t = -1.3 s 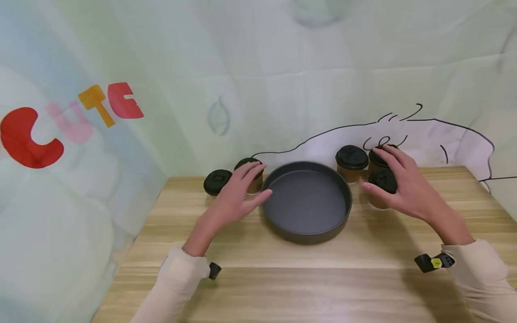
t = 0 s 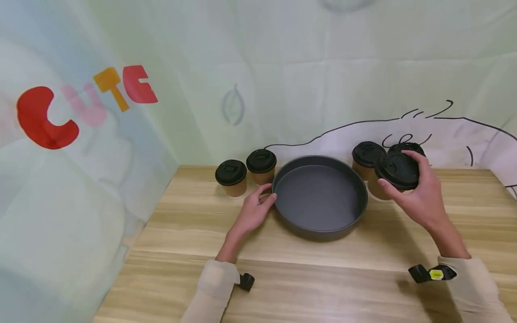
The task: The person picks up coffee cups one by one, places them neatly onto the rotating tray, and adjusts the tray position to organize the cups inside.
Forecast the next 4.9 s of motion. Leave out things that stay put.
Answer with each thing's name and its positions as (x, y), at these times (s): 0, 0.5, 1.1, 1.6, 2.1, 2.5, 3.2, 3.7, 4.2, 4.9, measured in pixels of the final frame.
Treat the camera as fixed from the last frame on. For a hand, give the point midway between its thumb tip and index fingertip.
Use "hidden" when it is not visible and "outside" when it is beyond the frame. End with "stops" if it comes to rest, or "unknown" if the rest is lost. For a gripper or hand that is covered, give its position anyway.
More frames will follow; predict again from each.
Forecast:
brown coffee cup with black lid: (393, 175) (305, 181) (287, 190) (289, 192) (288, 192) (287, 192) (286, 183) (286, 182) (288, 178) (290, 173)
left hand: (264, 188) (264, 189) (265, 194) (268, 203) (267, 203) (267, 202) stops
right hand: (377, 167) (292, 173) (273, 183) (281, 182) (352, 180) (351, 188) (351, 202) (350, 195) (351, 194) (352, 201)

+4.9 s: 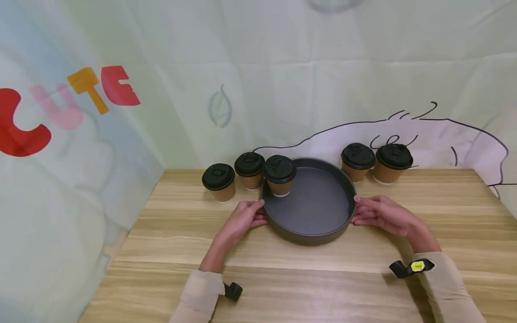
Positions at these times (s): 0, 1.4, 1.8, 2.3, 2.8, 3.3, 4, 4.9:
brown coffee cup with black lid: (392, 164) (392, 164) (391, 164) (394, 166) (400, 167) (412, 146) (320, 184) (286, 204)
right hand: (341, 203) (388, 156) (383, 154) (382, 157) (388, 156) (399, 139) (306, 176) (270, 198)

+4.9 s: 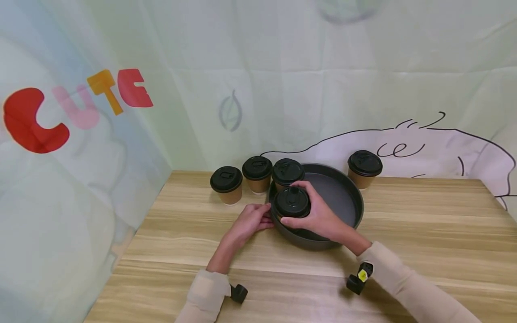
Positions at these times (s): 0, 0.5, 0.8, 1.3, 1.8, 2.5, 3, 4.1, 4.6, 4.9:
brown coffee cup with black lid: (288, 176) (288, 176) (288, 176) (288, 176) (288, 176) (288, 176) (289, 174) (299, 171) (303, 170) (306, 169)
brown coffee cup with black lid: (292, 207) (289, 206) (289, 206) (289, 207) (289, 207) (289, 207) (289, 208) (283, 196) (283, 193) (283, 191)
right hand: (277, 201) (275, 200) (274, 200) (276, 199) (315, 181) (344, 187) (343, 196) (346, 207) stops

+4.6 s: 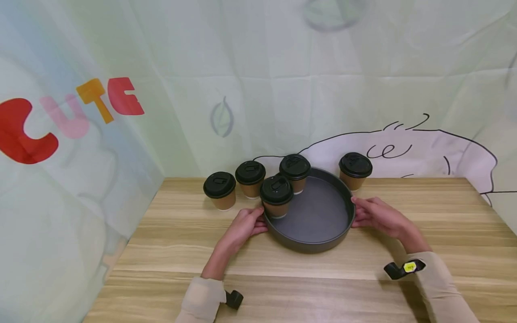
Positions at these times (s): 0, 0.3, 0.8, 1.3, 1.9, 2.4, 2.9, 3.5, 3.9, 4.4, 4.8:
brown coffee cup with black lid: (355, 170) (355, 170) (355, 170) (355, 170) (353, 171) (353, 170) (354, 170) (349, 164) (319, 188) (297, 214) (294, 216)
right hand: (338, 205) (339, 206) (339, 206) (356, 182) (342, 161) (341, 162) (343, 162) (335, 156) (305, 181) (282, 208) (278, 211)

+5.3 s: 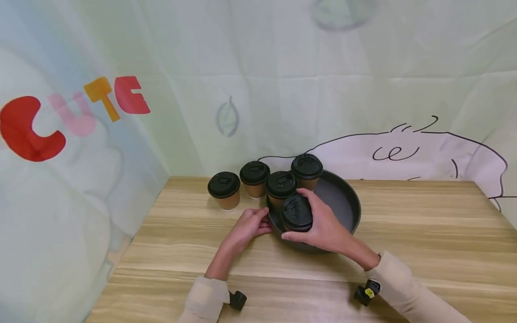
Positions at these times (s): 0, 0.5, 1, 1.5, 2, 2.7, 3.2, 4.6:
brown coffee cup with black lid: (306, 173) (306, 173) (307, 174) (318, 174) (320, 175) (328, 178) (335, 183) (340, 188)
brown coffee cup with black lid: (281, 190) (281, 190) (281, 190) (285, 180) (287, 180) (293, 176) (302, 174) (308, 174)
brown coffee cup with black lid: (297, 217) (299, 218) (299, 218) (289, 212) (288, 209) (284, 202) (283, 194) (284, 189)
right hand: (281, 209) (331, 179) (341, 192) (343, 204) (340, 201) (340, 199) (343, 207) (343, 207)

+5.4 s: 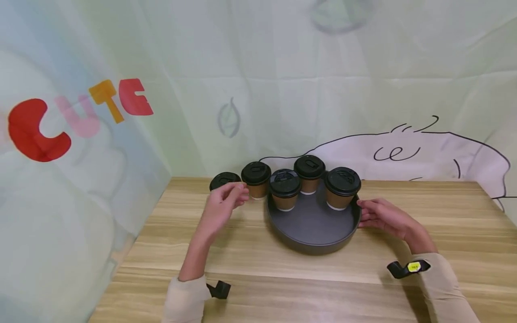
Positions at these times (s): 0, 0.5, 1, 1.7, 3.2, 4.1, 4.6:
brown coffee cup with black lid: (226, 189) (226, 189) (227, 192) (228, 190) (287, 206) (295, 216) (294, 216)
left hand: (236, 186) (211, 174) (218, 179) (223, 178) (283, 194) (291, 204) (278, 193)

